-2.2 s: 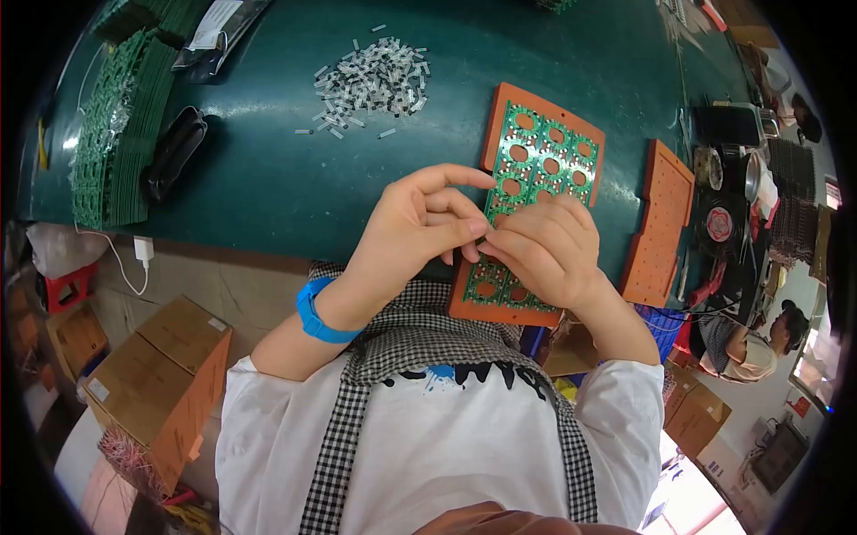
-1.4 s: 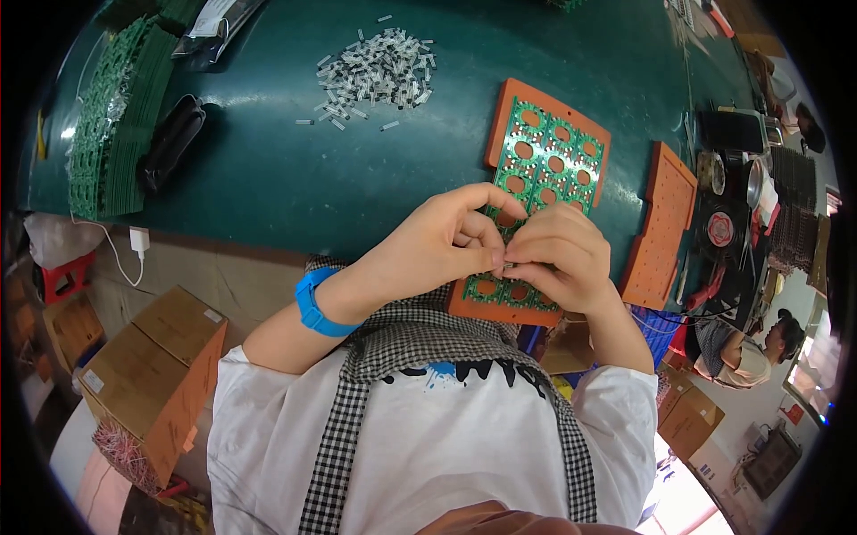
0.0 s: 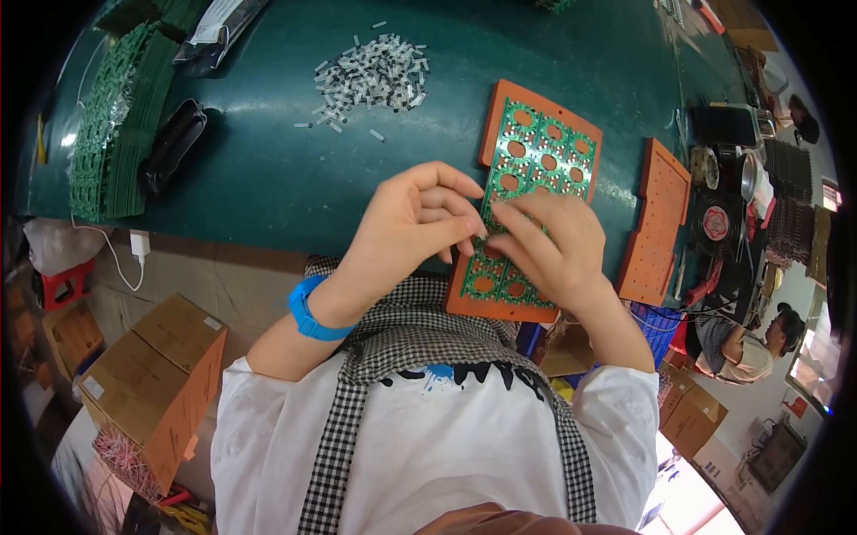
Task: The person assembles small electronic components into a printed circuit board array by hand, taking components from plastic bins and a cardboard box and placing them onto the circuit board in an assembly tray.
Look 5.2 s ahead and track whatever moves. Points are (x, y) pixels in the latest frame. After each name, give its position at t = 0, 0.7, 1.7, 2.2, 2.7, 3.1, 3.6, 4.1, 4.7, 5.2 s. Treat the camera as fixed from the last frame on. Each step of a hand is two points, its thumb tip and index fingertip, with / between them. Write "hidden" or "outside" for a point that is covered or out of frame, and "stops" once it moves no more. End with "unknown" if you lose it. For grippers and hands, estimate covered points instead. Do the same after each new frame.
small translucent component with black tip: (482, 241) (505, 241) (499, 243) (502, 256) hidden hidden hidden hidden hidden hidden
small translucent component with black tip: hidden hidden hidden hidden hidden (402, 165) (417, 165) (424, 171) (492, 251) (512, 261)
left hand: (473, 220)/(474, 194) (356, 138)/(354, 125) (436, 196)/(449, 166) (383, 123)/(361, 71) (360, 128)/(354, 122) (395, 164)/(390, 158) (406, 170)/(415, 155) (414, 174)/(421, 161) (484, 250)/(499, 233) (496, 268)/(510, 251)
right hand: (504, 238)/(505, 212) (513, 242)/(516, 237) (507, 246)/(513, 236) (509, 262)/(514, 256) (498, 266)/(505, 263) (498, 268)/(505, 262) (497, 266)/(507, 262) (495, 267)/(506, 264) (502, 255)/(502, 229) (513, 265)/(515, 256)

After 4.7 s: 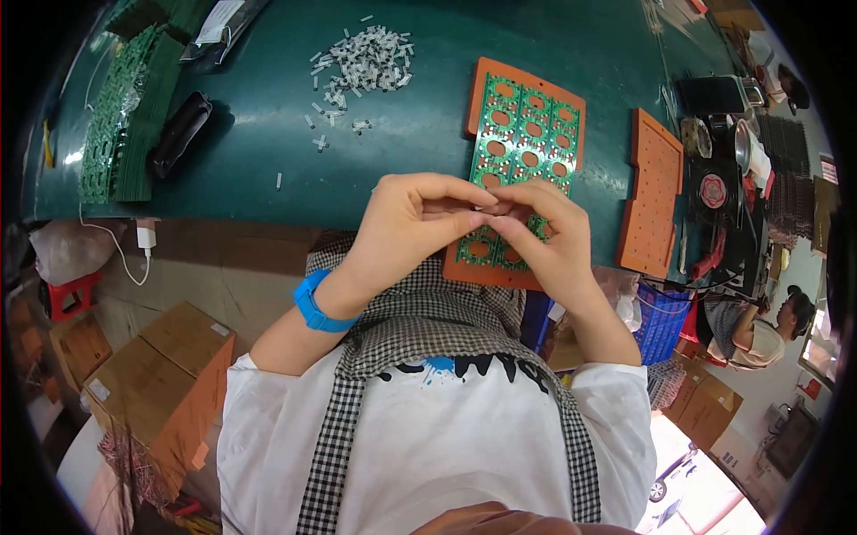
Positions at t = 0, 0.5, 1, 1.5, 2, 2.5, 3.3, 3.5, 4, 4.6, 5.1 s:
small translucent component with black tip: (485, 215) (506, 226) (516, 243) (517, 242) (516, 244) hidden hidden hidden hidden hidden hidden
small translucent component with black tip: hidden (378, 186) (378, 186) (378, 186) (378, 186) (378, 186) (392, 184) (435, 206) (518, 222) (532, 182) (527, 185)
left hand: (476, 213)/(489, 197) (490, 233)/(503, 216) (420, 183)/(430, 158) (462, 217)/(467, 177) (469, 223)/(471, 189) (506, 256)/(510, 225) (386, 188)/(382, 182) (421, 208)/(424, 193) (463, 228)/(464, 179) (300, 178)/(283, 173) (289, 185)/(280, 185)
right hand: (495, 220)/(493, 195) (507, 230)/(508, 221) (524, 243)/(530, 238) (521, 243)/(528, 238) (519, 247)/(526, 238) (509, 271)/(518, 260) (531, 213)/(538, 205) (526, 230)/(532, 215) (520, 231)/(525, 219) (539, 184)/(546, 177) (533, 191)/(541, 183)

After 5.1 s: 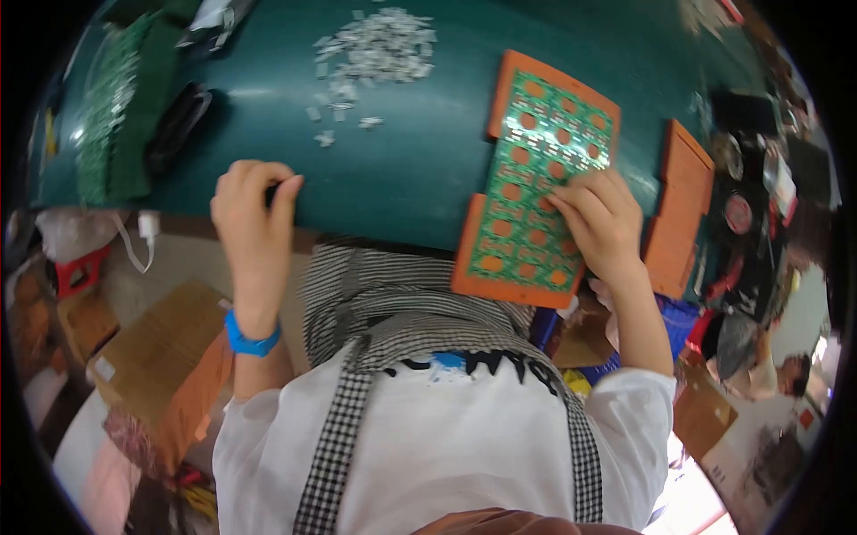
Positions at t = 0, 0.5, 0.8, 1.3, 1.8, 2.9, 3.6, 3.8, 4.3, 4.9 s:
small translucent component with black tip: (282, 184) (279, 187) (276, 188) (368, 185) (527, 225) (563, 154) hidden hidden hidden hidden
small translucent component with black tip: hidden hidden hidden hidden hidden (375, 125) (521, 173) (531, 170) (571, 127) (565, 132)
left hand: (294, 179)/(284, 180) (296, 196)/(284, 175) (280, 189)/(263, 182) (354, 186)/(351, 181) (511, 215)/(516, 162) (364, 127)/(375, 110) (510, 175)/(524, 152) (504, 165)/(519, 154) (455, 133)/(459, 124) (479, 146)/(479, 132)
right hand: (555, 201)/(565, 193) (565, 204)/(570, 197) (569, 206)/(573, 193) (572, 199)/(580, 187) (537, 232)/(545, 205) (564, 163)/(574, 158) (522, 185)/(524, 162) (542, 176)/(543, 160) (581, 130)/(588, 123) (572, 137)/(579, 129)

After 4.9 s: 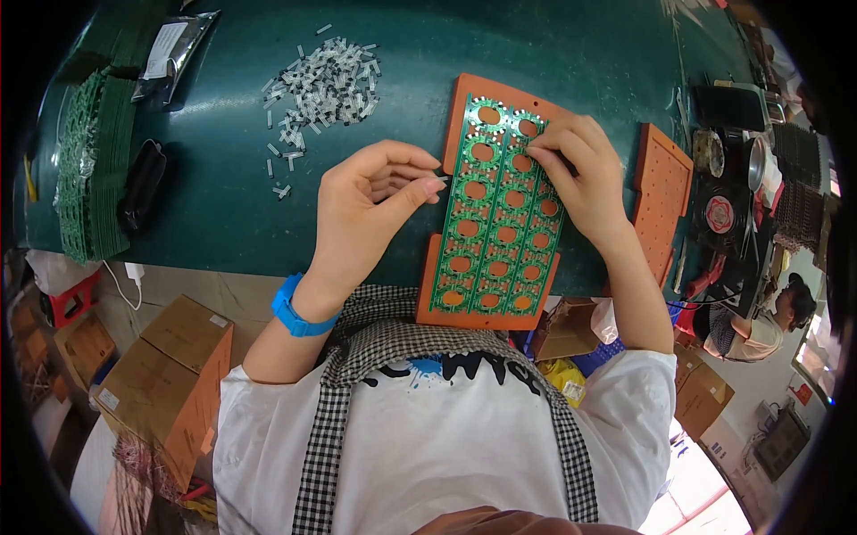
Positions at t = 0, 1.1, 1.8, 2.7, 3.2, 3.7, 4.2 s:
small translucent component with black tip: hidden (448, 176) (451, 178) (511, 218) (568, 123) (563, 125) (560, 130)
left hand: (433, 179)/(433, 164) (438, 172)/(451, 166) (438, 178)/(451, 162) (479, 224)/(498, 201) (440, 189)/(451, 174) (446, 188)/(451, 176) (464, 194)/(467, 164)
right hand: (535, 154)/(542, 144) (543, 114)/(548, 111) (541, 127)/(544, 113) (514, 223)/(525, 209) (576, 124)/(581, 121) (571, 126)/(577, 122) (571, 137)/(571, 128)

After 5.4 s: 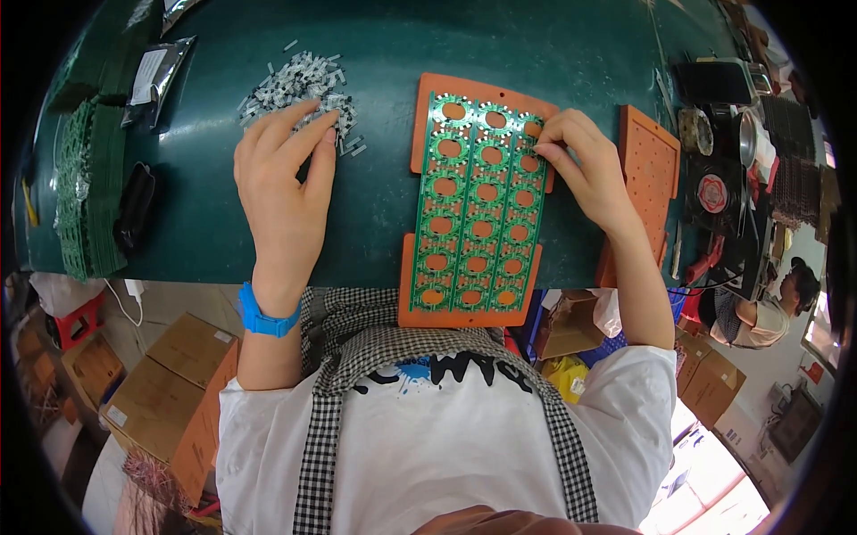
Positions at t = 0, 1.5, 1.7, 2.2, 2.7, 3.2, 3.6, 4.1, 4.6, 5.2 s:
small translucent component with black tip: hidden (445, 200) (448, 204) (455, 217) (459, 223) (469, 231) (506, 244) (528, 215) (526, 212) (522, 212)
small translucent component with black tip: hidden hidden hidden hidden hidden hidden hidden (357, 141) (376, 153) (444, 218)
left hand: (326, 134)/(330, 116) (438, 203)/(448, 183) (430, 198)/(438, 185) (443, 218)/(452, 202) (448, 225)/(453, 193) (457, 233)/(463, 191) (472, 244)/(482, 189) (347, 141)/(340, 134) (366, 158)/(365, 129) (429, 216)/(436, 177)
right hand: (540, 147)/(549, 142) (540, 182)/(543, 176) (538, 180)/(543, 176) (538, 179)/(545, 174) (537, 179)/(544, 175) (531, 198)/(537, 184) (514, 250)/(516, 237) (536, 217)/(538, 211) (531, 221)/(534, 209) (534, 225)/(533, 211)

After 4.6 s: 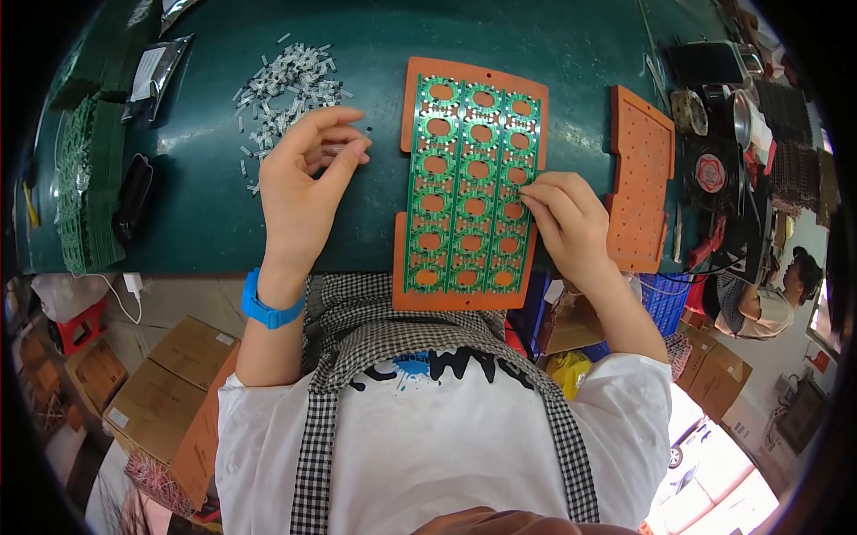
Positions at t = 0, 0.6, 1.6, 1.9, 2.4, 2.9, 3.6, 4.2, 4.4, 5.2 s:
small translucent component with black tip: (368, 136) (437, 197) (512, 228) (515, 229) (513, 225) hidden hidden hidden hidden hidden
left hand: (358, 142)/(356, 114) (421, 196)/(427, 157) (396, 179)/(406, 159) (421, 198)/(430, 188) (409, 197)/(416, 185) (456, 245)/(465, 211) (380, 180)/(380, 140) (335, 145)/(332, 110) (342, 150)/(339, 118) (401, 303)/(425, 209)
right hand: (527, 203)/(529, 190) (530, 207)/(528, 192) (519, 228)/(526, 222) (518, 232)/(525, 227) (519, 225)/(525, 220) (512, 249)/(515, 227) (519, 259)/(513, 244) (517, 259)/(513, 246) (515, 258)/(511, 248) (601, 208)/(629, 185)

